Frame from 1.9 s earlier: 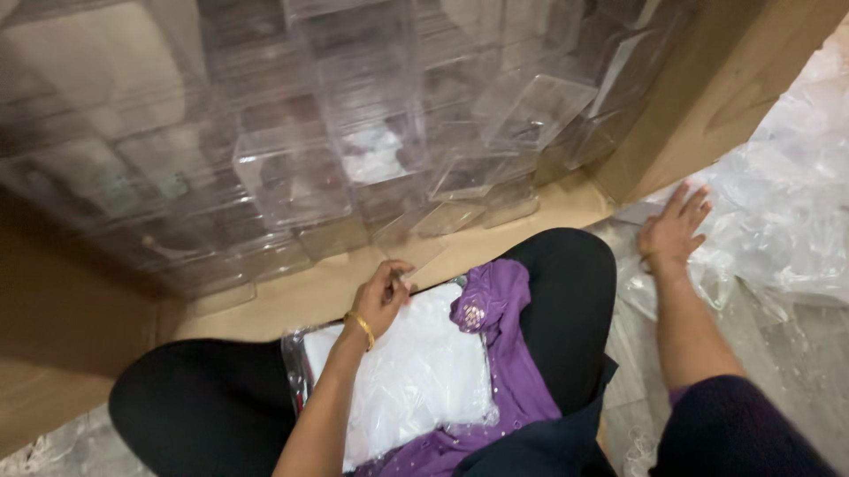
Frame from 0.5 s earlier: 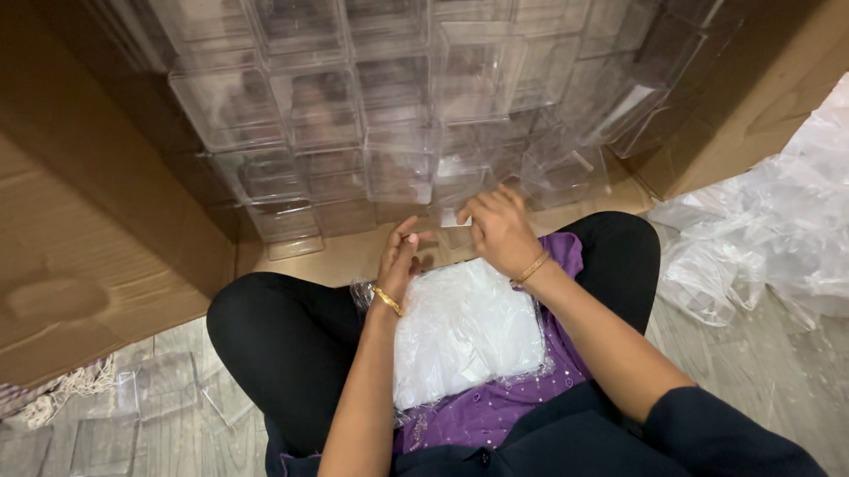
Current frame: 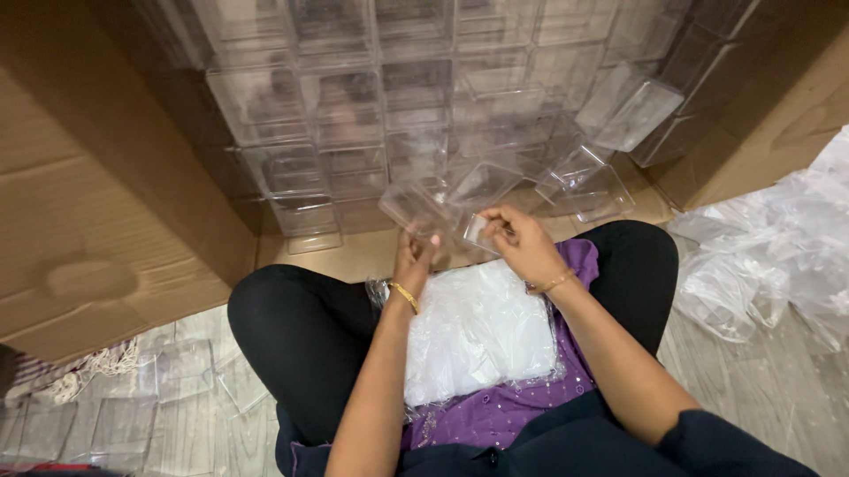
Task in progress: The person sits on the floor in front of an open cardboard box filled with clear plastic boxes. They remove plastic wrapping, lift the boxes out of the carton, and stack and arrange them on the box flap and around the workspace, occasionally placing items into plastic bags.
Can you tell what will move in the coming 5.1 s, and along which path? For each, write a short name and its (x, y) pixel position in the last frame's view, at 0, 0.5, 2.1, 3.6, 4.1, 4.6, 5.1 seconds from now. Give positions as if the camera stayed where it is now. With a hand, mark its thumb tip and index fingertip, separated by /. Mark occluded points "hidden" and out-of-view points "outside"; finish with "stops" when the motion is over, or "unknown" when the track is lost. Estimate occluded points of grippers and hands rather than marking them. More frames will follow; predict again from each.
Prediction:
large cardboard carton: (444, 119) (444, 119) (429, 113) (460, 100) (452, 140) (433, 136) (445, 143)
clear plastic box: (415, 216) (431, 220) (438, 232) stops
clear plastic box: (483, 196) (480, 189) (486, 174) stops
left hand: (435, 240)/(421, 222) (439, 242)/(401, 204) (420, 274)/(404, 259) (427, 296)/(415, 260) (424, 305)/(415, 273) (422, 307)/(413, 276) (419, 295)/(408, 272)

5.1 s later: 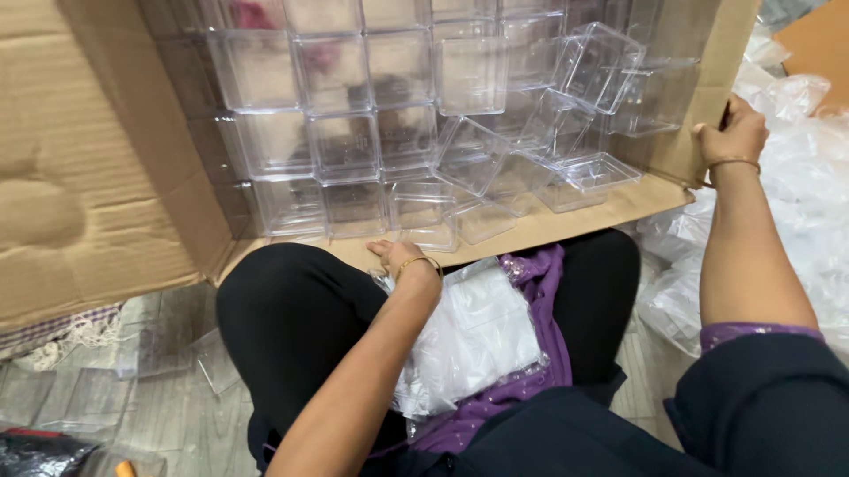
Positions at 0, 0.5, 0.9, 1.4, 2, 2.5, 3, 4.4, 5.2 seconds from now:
large cardboard carton: (431, 119) (434, 128) (428, 129) (429, 127) (429, 136) (428, 137) (432, 132) (436, 116) (435, 119)
left hand: (397, 271)/(389, 249) (384, 279)/(376, 266) (386, 272)/(379, 248) (395, 283)/(385, 253) (383, 283)/(370, 244) (385, 283)/(373, 244) (386, 282)/(376, 245) (169, 101)/(140, 107) (170, 100)/(148, 101)
right hand: (696, 122)/(709, 93) (711, 160)/(741, 123) (690, 179)/(772, 156) (681, 172)/(731, 152) (677, 168)/(744, 150) (679, 168)/(749, 149) (679, 170)/(751, 148) (671, 170)/(738, 154) (675, 170)/(726, 151)

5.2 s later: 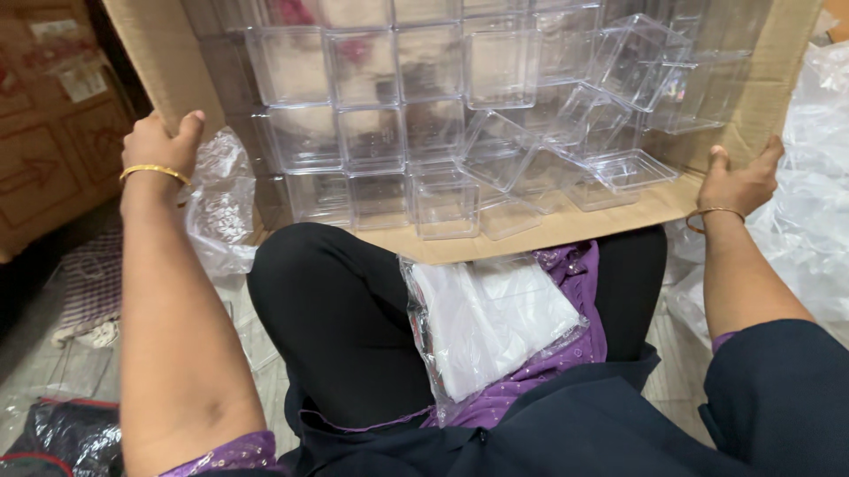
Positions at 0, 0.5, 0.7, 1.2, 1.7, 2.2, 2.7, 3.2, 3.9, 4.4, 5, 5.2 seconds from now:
large cardboard carton: (458, 113) (460, 108) (460, 109) (459, 110) (470, 107) (471, 106) (480, 110) (476, 113) stops
thin clear plastic bag: (222, 201) (225, 194) (226, 194) (227, 191) (239, 196) (247, 199) (247, 200) (244, 202) (244, 202) (243, 203) (247, 201) (250, 198)
left hand: (203, 108)/(182, 110) (205, 103)/(187, 109) (205, 105)/(188, 110) (203, 102)/(181, 109) (208, 102)/(177, 116) (213, 105)/(186, 113) (211, 107)/(167, 110) (206, 111)/(157, 110) (206, 114)/(169, 113) (205, 112)/(173, 113) (207, 110)/(174, 112) (206, 111)/(161, 104)
right hand: (715, 154)/(773, 132) (716, 157)/(775, 134) (716, 156)/(776, 133) (716, 154)/(779, 130) (694, 157)/(764, 121) (503, 190)/(510, 143) (500, 202)/(507, 151) (499, 205)/(506, 154) unknown

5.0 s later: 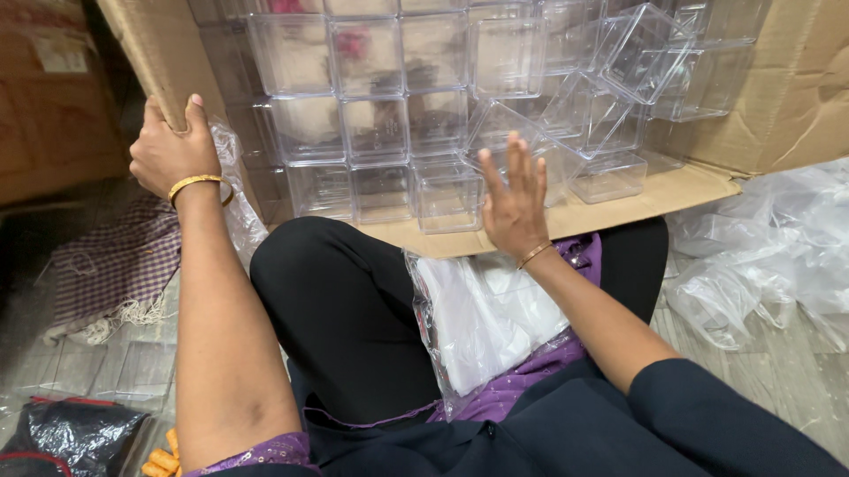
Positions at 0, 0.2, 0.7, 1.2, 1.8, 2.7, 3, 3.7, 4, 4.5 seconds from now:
large cardboard carton: (464, 106) (463, 107) (460, 115) (460, 115) (460, 115) (457, 115) stops
thin clear plastic bag: (239, 192) (241, 189) (259, 186) (279, 203) (324, 205) (264, 196) (252, 196) (239, 220) (231, 243) (228, 231)
left hand: (198, 101)/(164, 103) (197, 102)/(151, 95) (344, 72)/(338, 42) (342, 103)/(342, 79) (282, 92)/(260, 49) (175, 103)/(87, 65) (196, 114)/(143, 120) (205, 140)/(180, 135) (198, 159)/(180, 150) (165, 121)/(116, 116)
right hand: (489, 200)/(482, 153) (483, 206)/(458, 165) (482, 211)/(459, 168) (479, 211)/(455, 171) (474, 218)/(454, 174) (461, 228)/(456, 207) (447, 250)/(458, 236) (468, 265)/(438, 248) (476, 275)/(439, 259) (468, 276)/(435, 262)

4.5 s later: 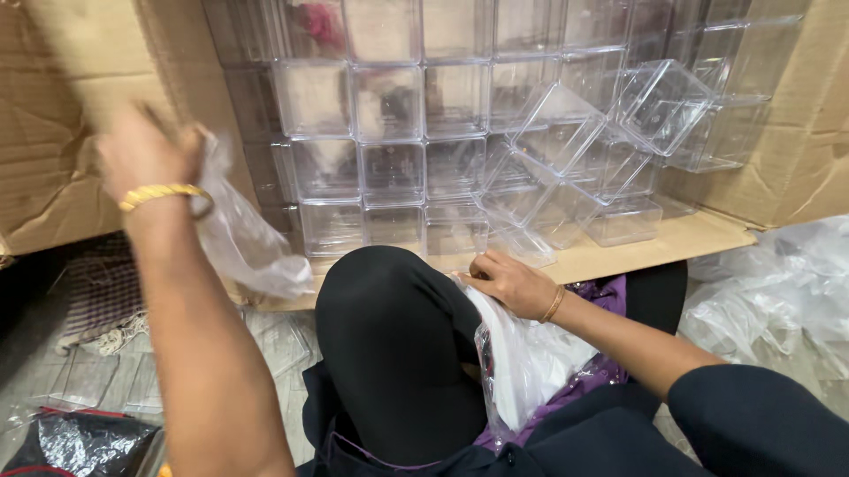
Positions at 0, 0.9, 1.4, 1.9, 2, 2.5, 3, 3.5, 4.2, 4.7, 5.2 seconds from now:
large cardboard carton: (478, 139) (480, 125) (493, 125) (478, 141) (479, 139) (496, 132) stops
thin clear plastic bag: (248, 238) (370, 186) (401, 227) (421, 221) (411, 220) (361, 216) (319, 248) (316, 260) (328, 257) (320, 276) (315, 273)
clear plastic box: (517, 183) (517, 183) (517, 183) (517, 183) (517, 183) (517, 183) (517, 183) (541, 240) (559, 243) (558, 239) (545, 244)
left hand: (195, 129)/(148, 122) (378, 57)/(369, 11) (393, 103)/(386, 76) (462, 120)/(458, 100) (503, 139)/(488, 122) (503, 182)/(488, 134) (437, 176)/(422, 148) (421, 169)/(410, 141) (427, 181)/(413, 165) (443, 227)/(416, 213) (438, 236)/(416, 217)
right hand: (483, 289)/(452, 275) (469, 313)/(441, 297) (460, 318)/(436, 294) (475, 320)/(453, 291) (478, 319)/(456, 292) (475, 317)/(453, 289) (469, 305)/(449, 278) (508, 294)/(500, 271) (556, 240)/(550, 212) (545, 244)/(556, 208) (567, 238)/(566, 209)

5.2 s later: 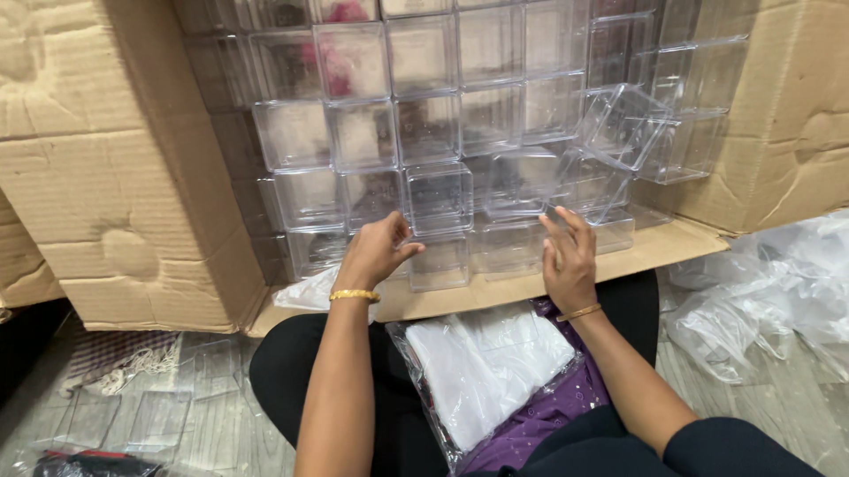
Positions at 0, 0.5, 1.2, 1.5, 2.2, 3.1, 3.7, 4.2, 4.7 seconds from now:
thin clear plastic bag: (308, 290) (316, 288) (319, 295) (323, 293) (352, 287) (379, 287) (397, 287) (97, 137) (107, 94)
clear plastic box: (520, 180) (520, 180) (514, 160) (496, 136) (382, 198) (407, 255) stops
clear plastic box: (625, 126) (625, 126) (625, 126) (625, 126) (625, 126) (618, 127) (600, 193) stops
left hand: (424, 250)/(403, 232) (423, 248)/(408, 236) (413, 220)/(401, 205) (393, 202)/(382, 186) (357, 203)/(342, 196) (378, 200)/(370, 183) (397, 206)/(419, 197) outside outside
right hand: (547, 245)/(543, 217) (522, 247)/(524, 209) (523, 162)/(540, 137) (531, 143)/(546, 113) (405, 241)/(408, 167) (571, 165)/(593, 138) (410, 220)/(410, 191) (503, 272)/(497, 209) (500, 276)/(492, 220)

